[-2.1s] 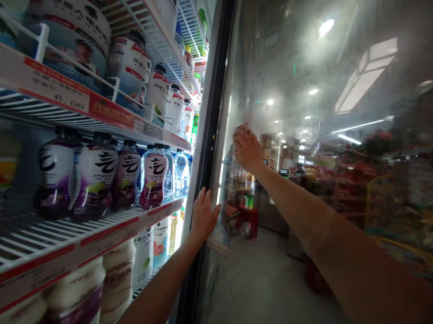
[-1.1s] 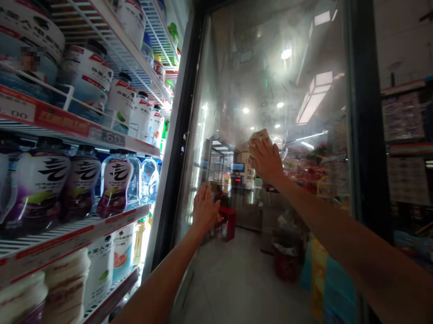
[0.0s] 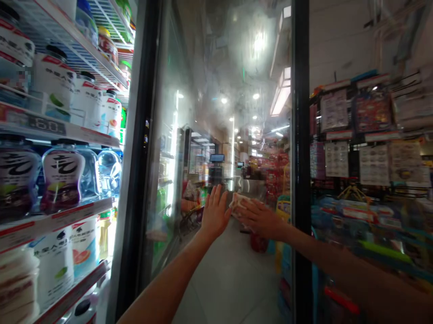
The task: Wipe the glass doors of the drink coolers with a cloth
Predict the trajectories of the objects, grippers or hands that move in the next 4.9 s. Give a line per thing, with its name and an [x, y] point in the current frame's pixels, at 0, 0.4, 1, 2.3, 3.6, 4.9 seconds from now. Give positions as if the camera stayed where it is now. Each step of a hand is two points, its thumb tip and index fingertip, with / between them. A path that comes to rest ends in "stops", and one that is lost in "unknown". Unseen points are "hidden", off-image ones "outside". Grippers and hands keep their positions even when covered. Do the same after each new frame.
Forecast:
beige cleaning cloth: [241, 206] [262, 197] [243, 211] [189, 237] [195, 254] [248, 209]
glass cooler door with dark frame: [227, 167] [225, 167] [224, 168] [229, 174] [224, 176] [221, 167]
left hand: [228, 207]/[227, 192] [237, 220]/[238, 203] [219, 234]/[220, 217] [170, 248]/[168, 231] [173, 254]/[171, 235] [220, 227]/[218, 209]
right hand: [249, 212]/[239, 204] [263, 213]/[254, 202] [247, 228]/[237, 219] [193, 249]/[184, 241] [206, 260]/[194, 254] [254, 222]/[246, 211]

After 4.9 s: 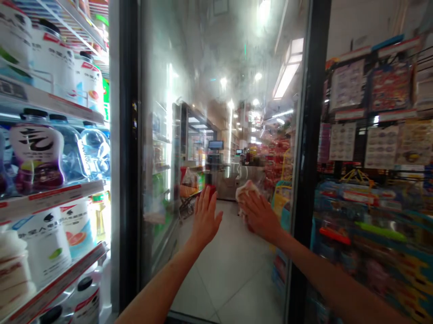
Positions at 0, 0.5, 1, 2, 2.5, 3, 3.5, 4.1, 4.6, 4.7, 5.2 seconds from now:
beige cleaning cloth: [248, 192] [216, 184] [210, 168] [197, 172] [174, 159] [181, 155] [172, 165] [163, 190] [152, 207] [178, 189] [180, 177]
glass cooler door with dark frame: [220, 148] [220, 153] [219, 154] [226, 153] [229, 151] [231, 150] [227, 154] [225, 155] [226, 156] [225, 157] [227, 153]
left hand: [218, 211]/[216, 193] [198, 196]/[191, 180] [183, 201]/[177, 185] [211, 186]/[203, 170] [193, 170]/[184, 159] [197, 168]/[190, 156] [189, 175]/[182, 163] [181, 196]/[171, 184] [172, 202]/[161, 192] [195, 202]/[188, 190] [199, 186]/[191, 175]
right hand: [254, 205]/[246, 194] [220, 196]/[214, 184] [209, 185]/[204, 175] [212, 193]/[210, 176] [256, 188]/[254, 173] [263, 187]/[263, 172] stops

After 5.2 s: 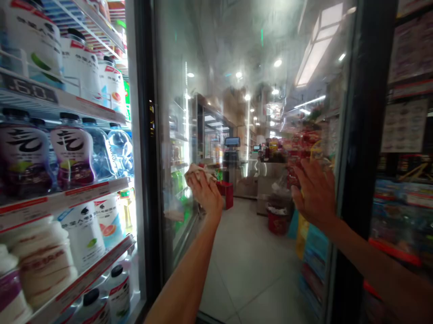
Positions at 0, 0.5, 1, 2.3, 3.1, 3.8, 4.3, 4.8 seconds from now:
beige cleaning cloth: [196, 174] [199, 177] [199, 181] [192, 178] [285, 191] [209, 162] [235, 169] [296, 201]
left hand: [216, 183]/[208, 171] [215, 188]/[206, 176] [210, 195]/[204, 183] [211, 189]/[204, 177] [288, 211]/[298, 200] [220, 175]/[215, 161] [241, 187]/[244, 173] [301, 229]/[313, 219]
right hand: [292, 186]/[293, 168] [292, 189]/[292, 170] [292, 192]/[293, 173] [295, 195]/[294, 175] [304, 201]/[305, 179] [307, 210]/[310, 188] [307, 211]/[309, 189] [312, 210]/[315, 188]

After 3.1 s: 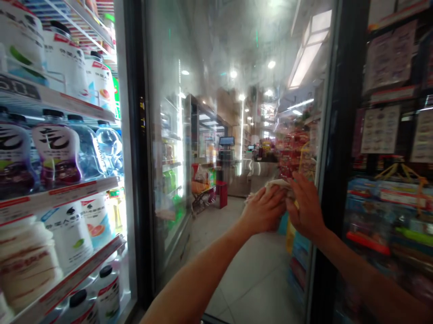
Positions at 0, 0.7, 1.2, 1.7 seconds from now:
beige cleaning cloth: [272, 189] [200, 161] [225, 168] [281, 198]
left hand: [274, 208]/[283, 197] [210, 174]/[206, 161] [231, 186]/[234, 172] [286, 224]/[297, 215]
right hand: [288, 198]/[289, 178] [290, 207]/[293, 186] [290, 208]/[291, 187] [294, 207]/[296, 186]

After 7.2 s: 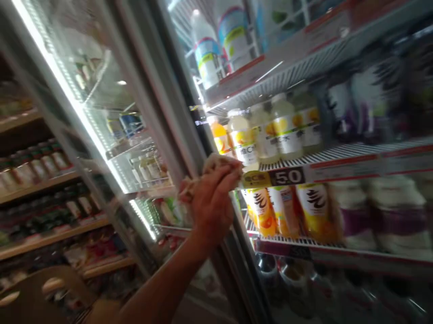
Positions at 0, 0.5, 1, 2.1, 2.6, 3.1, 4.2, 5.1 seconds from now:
beige cleaning cloth: [213, 168] [295, 284] [340, 193] [243, 145] [274, 230] hidden hidden [266, 153]
left hand: [231, 189]/[241, 172] [296, 301]/[299, 256] [379, 247]/[373, 189] [211, 183]/[208, 159] [228, 213]/[235, 193] [273, 209]/[267, 184] [284, 219]/[275, 191] [254, 257]/[252, 234]

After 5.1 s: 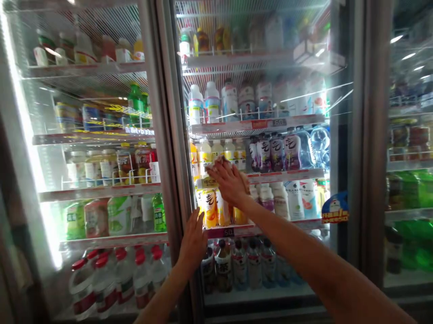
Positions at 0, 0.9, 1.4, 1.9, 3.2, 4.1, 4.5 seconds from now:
beige cleaning cloth: [219, 167] [274, 188] [304, 187] [338, 189] [222, 173] [205, 168] [210, 198]
left hand: [203, 230]/[205, 212] [231, 225]/[236, 209] [245, 229]/[249, 212] [251, 240]/[254, 223] [205, 230]/[208, 213] [194, 218]/[196, 199] [195, 212]/[197, 194]
right hand: [222, 190]/[207, 178] [276, 204]/[265, 195] [304, 204]/[293, 190] [329, 207]/[327, 191] [223, 192]/[210, 182] [206, 185]/[192, 179] [216, 206]/[198, 202]

